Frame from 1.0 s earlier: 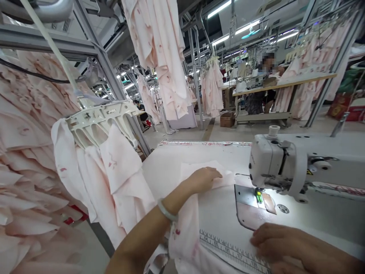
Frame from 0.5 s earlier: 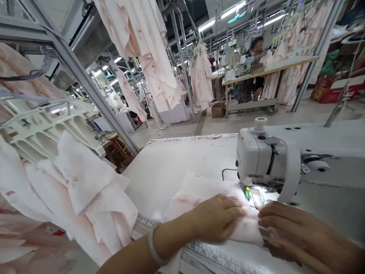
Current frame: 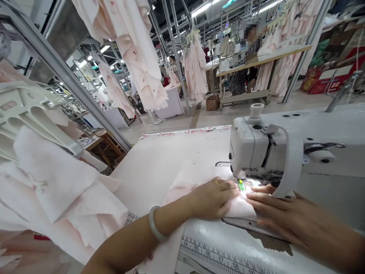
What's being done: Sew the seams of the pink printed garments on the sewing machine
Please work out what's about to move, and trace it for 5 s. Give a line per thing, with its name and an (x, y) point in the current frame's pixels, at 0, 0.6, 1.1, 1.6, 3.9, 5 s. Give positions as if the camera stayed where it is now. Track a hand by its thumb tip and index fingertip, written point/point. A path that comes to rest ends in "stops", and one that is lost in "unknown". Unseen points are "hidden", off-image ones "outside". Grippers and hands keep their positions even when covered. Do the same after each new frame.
small pink printed fabric piece: (185, 190) (188, 189) (191, 190) (188, 184) (173, 207) (198, 262)
left hand: (230, 202)/(241, 198) (231, 198)/(240, 193) (228, 205)/(244, 204) (228, 195)/(240, 199) (190, 154)/(194, 151) (237, 264)/(239, 235)
right hand: (257, 221)/(245, 208) (257, 213)/(246, 202) (260, 215)/(248, 205) (260, 214)/(247, 205) outside/(205, 235) (267, 261)/(259, 270)

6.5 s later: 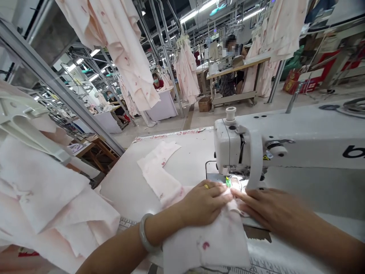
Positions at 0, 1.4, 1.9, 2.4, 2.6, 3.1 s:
small pink printed fabric piece: (197, 228) (194, 220) (197, 217) (197, 213) (199, 211) (178, 200)
left hand: (223, 205)/(232, 199) (220, 197)/(230, 197) (220, 194)/(227, 192) (213, 187)/(226, 185) (214, 188)/(223, 178) (152, 203)/(150, 211)
right hand: (245, 206)/(235, 197) (260, 199)/(237, 195) (246, 203)/(234, 197) unknown

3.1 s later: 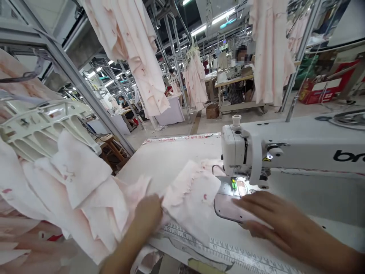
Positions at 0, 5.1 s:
large pink printed garment: (68, 213) (149, 194)
left hand: (161, 199)/(159, 206) (226, 181)/(222, 180)
right hand: (246, 218)/(234, 201) (251, 205)/(237, 203)

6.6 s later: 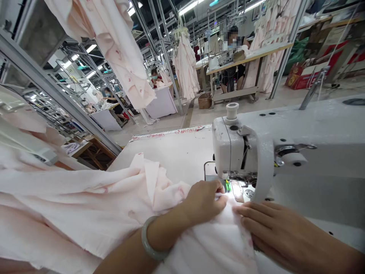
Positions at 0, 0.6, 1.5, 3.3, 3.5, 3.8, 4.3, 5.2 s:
large pink printed garment: (128, 209) (128, 212) (127, 210) (133, 215) (127, 211) (128, 207) (130, 206) (128, 209)
left hand: (223, 198)/(222, 199) (225, 197)/(227, 196) (221, 192)/(219, 195) (233, 234)/(241, 229) (227, 211)/(232, 208) (235, 216)/(233, 201) (211, 191)/(218, 191) (212, 202)/(223, 196)
right hand: (249, 225)/(236, 222) (246, 231)/(233, 215) (248, 216)/(234, 211) unknown

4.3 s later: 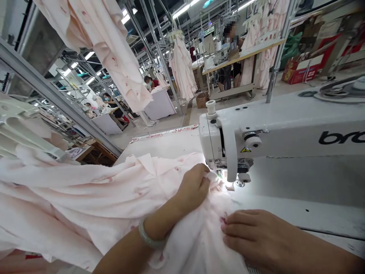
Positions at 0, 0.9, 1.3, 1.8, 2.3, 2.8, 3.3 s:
left hand: (204, 182)/(210, 181) (206, 191)/(215, 185) (216, 203)/(222, 199) (211, 205)/(217, 211) (216, 202)/(227, 197) (217, 187)/(218, 191) (221, 204)/(229, 195)

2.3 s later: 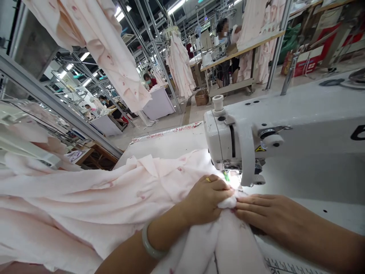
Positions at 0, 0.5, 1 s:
left hand: (223, 204)/(234, 198) (224, 188)/(225, 193) (229, 207)/(237, 196)
right hand: (252, 217)/(232, 216) (247, 224)/(226, 220) (255, 202)/(235, 204)

